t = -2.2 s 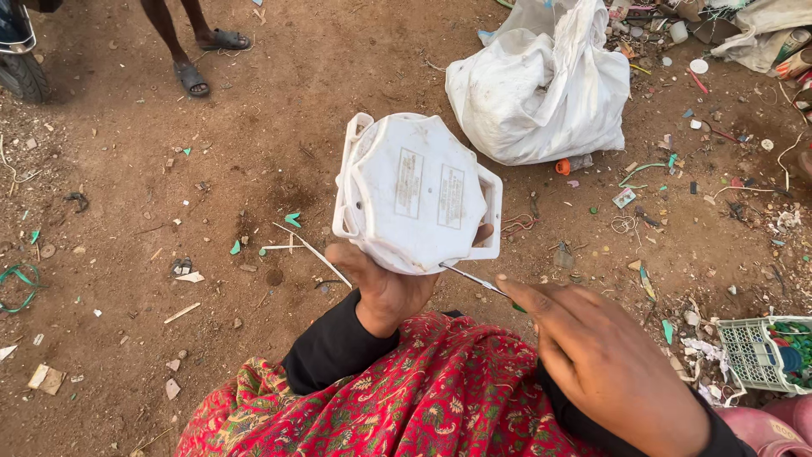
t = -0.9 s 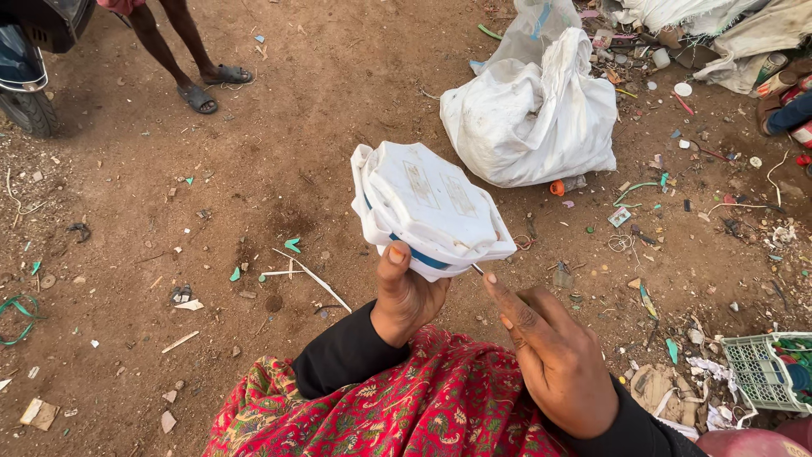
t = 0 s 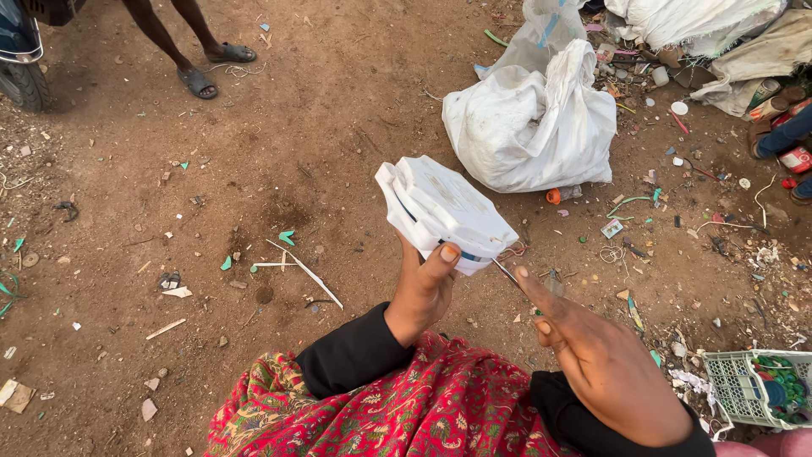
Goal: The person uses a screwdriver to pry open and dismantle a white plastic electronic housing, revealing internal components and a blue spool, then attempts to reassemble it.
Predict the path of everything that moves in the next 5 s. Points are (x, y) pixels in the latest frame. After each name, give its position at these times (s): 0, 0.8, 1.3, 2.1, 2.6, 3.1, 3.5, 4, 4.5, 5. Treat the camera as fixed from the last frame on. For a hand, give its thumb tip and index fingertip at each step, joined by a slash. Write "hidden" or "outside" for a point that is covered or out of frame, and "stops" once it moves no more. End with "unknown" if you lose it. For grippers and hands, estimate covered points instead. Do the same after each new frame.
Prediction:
white plastic housing with blue spool: (435, 226) (471, 259) (483, 269) (511, 276) (451, 340) (409, 439) outside (405, 379) (357, 398) (410, 286)
white plastic housing cover: (454, 206) (499, 254) (508, 265) (551, 268) (466, 334) (423, 437) (422, 456) (409, 369) (368, 381) (418, 285)
green-handled screwdriver: (518, 283) (522, 314) hidden hidden (454, 357) (454, 357) (477, 361) (534, 352) (539, 312) (548, 252)
left hand: (453, 252)/(428, 190) (500, 321)/(450, 210) (501, 318)/(478, 237) (533, 327)/(490, 240) (471, 348)/(438, 326) (441, 424)/(425, 426) (425, 439)/(419, 443) (421, 400)/(412, 387) (422, 445)/(400, 415) (385, 317)/(408, 286)
right hand: (546, 326)/(529, 270) (498, 335)/(514, 237) (506, 332)/(525, 240) (561, 321)/(560, 256) (513, 320)/(515, 311) (481, 374)/(477, 366) (487, 370)/(481, 361) (514, 352)/(524, 338) (528, 397)/(528, 382) (539, 270)/(532, 253)

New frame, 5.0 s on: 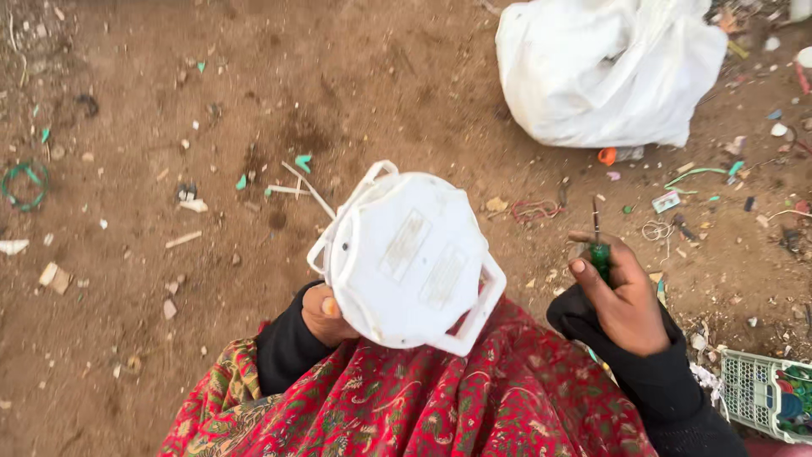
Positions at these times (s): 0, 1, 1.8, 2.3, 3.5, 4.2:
white plastic housing with blue spool: (401, 260) (391, 222) (381, 290) (384, 294) (365, 241) (344, 286)
white plastic housing cover: (411, 260) (394, 213) (406, 309) (402, 311) (398, 254) (381, 301)
green-handled screwdriver: (598, 244) (542, 341) (525, 341) (524, 315) (519, 237) (505, 263)
left hand: (357, 299)/(402, 255) (261, 186)/(401, 155) (316, 309)/(460, 194) (276, 360)/(428, 179) (341, 339)/(385, 172) (297, 420)/(397, 195)
right hand: (576, 267)/(575, 241) (544, 378)/(552, 325) (545, 387)/(529, 320) (548, 362)/(515, 290) (530, 265)/(517, 206) (551, 357)/(494, 269)

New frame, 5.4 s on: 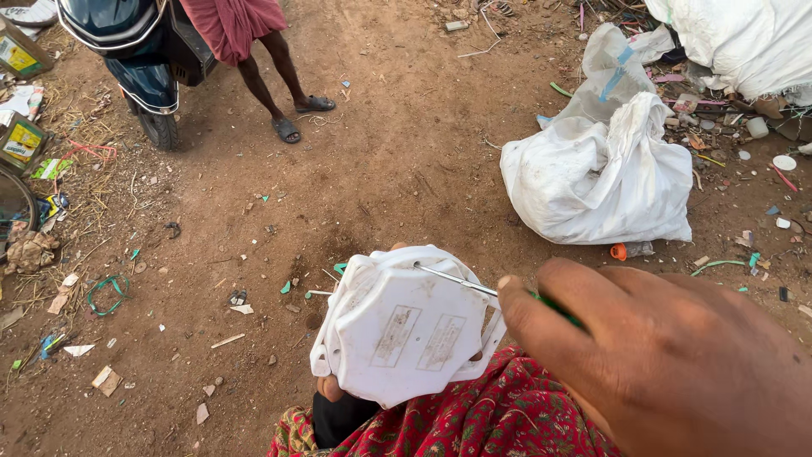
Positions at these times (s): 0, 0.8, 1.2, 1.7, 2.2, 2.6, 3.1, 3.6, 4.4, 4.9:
white plastic housing with blue spool: (393, 322) (460, 358) (482, 388) (472, 392) (459, 404) (460, 400) (481, 403) (506, 395) (522, 396) (522, 384)
white plastic housing cover: (411, 330) (485, 362) (515, 390) (500, 393) (483, 406) (480, 408) (510, 404) (536, 393) (554, 393) (556, 382)
green-handled screwdriver: (500, 294) (560, 311) (581, 335) (630, 348) (611, 364) (631, 364) (626, 353) (609, 338) (638, 326) (650, 328)
left hand: (352, 389)/(393, 243) outside/(421, 276) outside/(465, 304) (438, 323)/(513, 326) (419, 351)/(489, 332) (414, 357)/(480, 329) (470, 390)/(495, 327) outside/(481, 316) outside/(484, 314) outside/(482, 299)
right hand: (551, 361)/(517, 300) (622, 362)/(567, 302) (673, 394)/(601, 332) (667, 378)/(616, 345) (632, 388)/(579, 359) (655, 384)/(585, 356) (676, 382)/(617, 355) (686, 377)/(633, 333) (672, 357)/(681, 337) (717, 346)/(674, 302)

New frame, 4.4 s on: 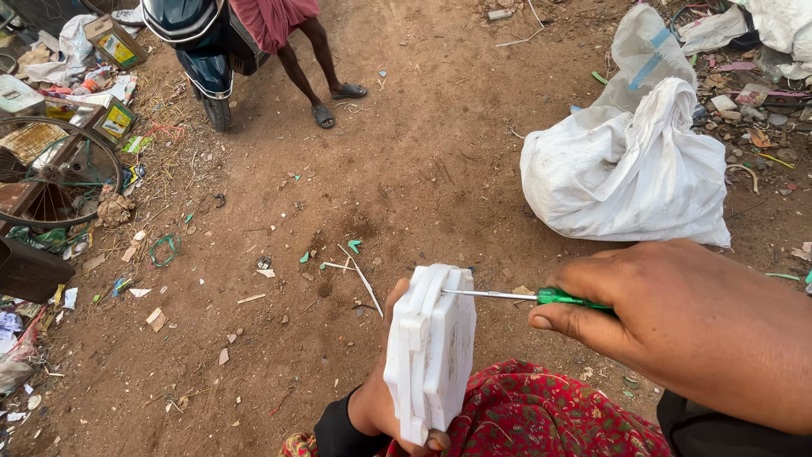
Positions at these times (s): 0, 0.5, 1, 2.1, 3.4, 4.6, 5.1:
white plastic housing with blue spool: (416, 349) (408, 334) (405, 336) (406, 347) (416, 352) (375, 349) (378, 349)
white plastic housing cover: (448, 352) (441, 338) (431, 341) (436, 351) (448, 356) (410, 349) (411, 350)
green-handled screwdriver: (535, 297) (511, 287) (499, 297) (528, 295) (516, 305) (493, 285) (500, 285)
left hand: (437, 447)/(409, 277) (419, 416)/(400, 261) (379, 269)/(452, 280) (395, 278)/(459, 283) (381, 297)/(454, 292) (386, 448)/(375, 263) (386, 438)/(371, 268)
right hand: (554, 326)/(584, 314) (574, 311)/(535, 264) (559, 339)/(528, 281) (544, 334)/(551, 275) (573, 361)/(540, 292) (526, 321)/(503, 271) (546, 331)/(497, 280)

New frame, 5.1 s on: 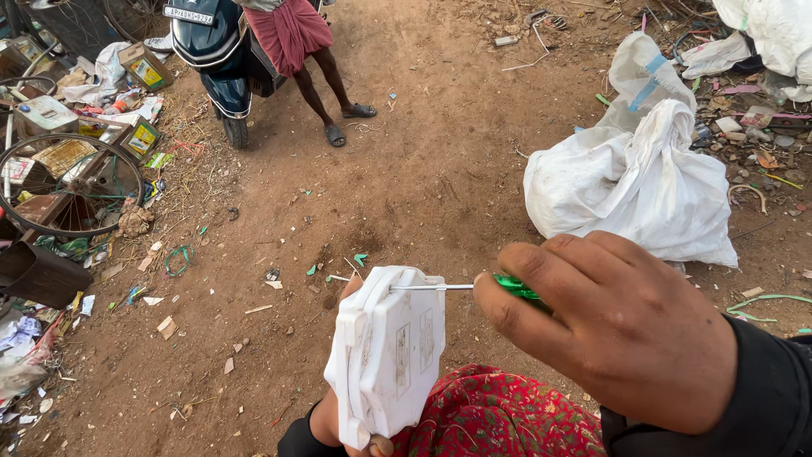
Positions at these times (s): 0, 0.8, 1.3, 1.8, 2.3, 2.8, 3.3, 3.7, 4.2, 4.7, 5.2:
white plastic housing with blue spool: (372, 353) (423, 341) (370, 367) (243, 420) (199, 437) (193, 432) (243, 394) (258, 397) (258, 393) (248, 394) (260, 399)
white plastic housing cover: (403, 354) (453, 345) (400, 369) (277, 414) (232, 429) (222, 432) (231, 395) (250, 399) (248, 394) (238, 377) (304, 364)
green-handled screwdriver: (488, 287) (567, 288) (491, 308) (266, 374) (218, 396) (252, 373) (217, 417) (224, 415) (223, 420) (251, 390) (320, 360)
left hand: (378, 438)/(366, 275) (433, 447)/(427, 262) outside/(369, 290) outside/(262, 359) outside/(202, 378) outside/(210, 359) (193, 414)/(268, 361) (221, 423)/(296, 376) (222, 421)/(296, 373) (220, 442)/(287, 367) (240, 453)/(297, 386)
right hand: (532, 331)/(486, 281) (584, 319)/(586, 265) (500, 339)/(502, 275) (295, 399)/(254, 356) (247, 414)/(203, 375) (283, 386)/(239, 376) outside/(218, 407) outside/(223, 402) outside/(223, 404) (244, 453)/(240, 368) (298, 435)/(316, 325)

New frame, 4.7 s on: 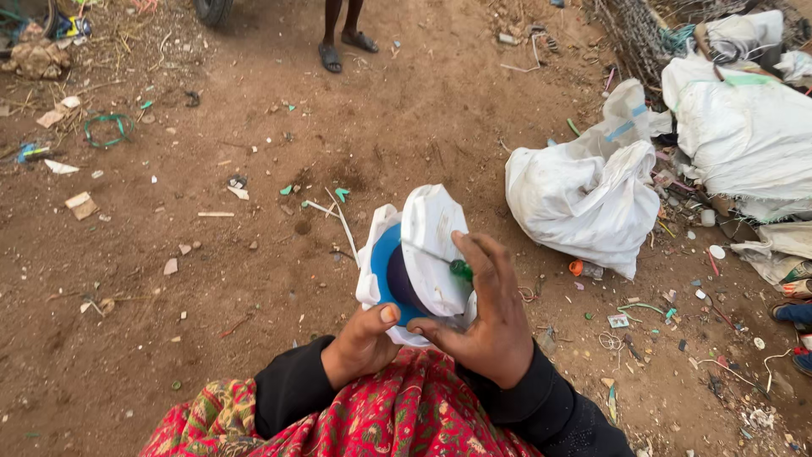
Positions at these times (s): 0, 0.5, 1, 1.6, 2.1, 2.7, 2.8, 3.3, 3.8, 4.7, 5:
white plastic housing with blue spool: (401, 274) (416, 281) (412, 284) (441, 313) (441, 351) (428, 336) (429, 337) (424, 332) (426, 305) (419, 319) (431, 321)
white plastic housing cover: (435, 250) (467, 258) (512, 260) (508, 279) (455, 313) (439, 303) (440, 304) (436, 297) (428, 273) (434, 292) (436, 282)
green-handled screwdriver: (450, 264) (491, 257) (508, 264) (531, 274) (493, 314) (471, 297) (476, 296) (480, 290) (466, 284) (436, 292) (447, 282)
left hand: (393, 309)/(425, 261) (408, 324)/(442, 279) (390, 319)/(423, 274) (401, 408)/(415, 245) (384, 270)/(446, 276) (367, 269)/(439, 279) (369, 270)/(441, 282) (368, 267)/(436, 276) (360, 261)/(426, 256) (384, 280)/(431, 275) (410, 295)/(445, 292)
right hand: (413, 325)/(457, 239) (438, 323)/(495, 225) (472, 328)/(513, 243) (491, 334)/(527, 250) (476, 368)/(473, 295) (459, 361)/(465, 279) (460, 368)/(466, 279) (465, 360)/(467, 273) (452, 361)/(457, 268) (428, 352)/(436, 281) (446, 327)/(449, 271)

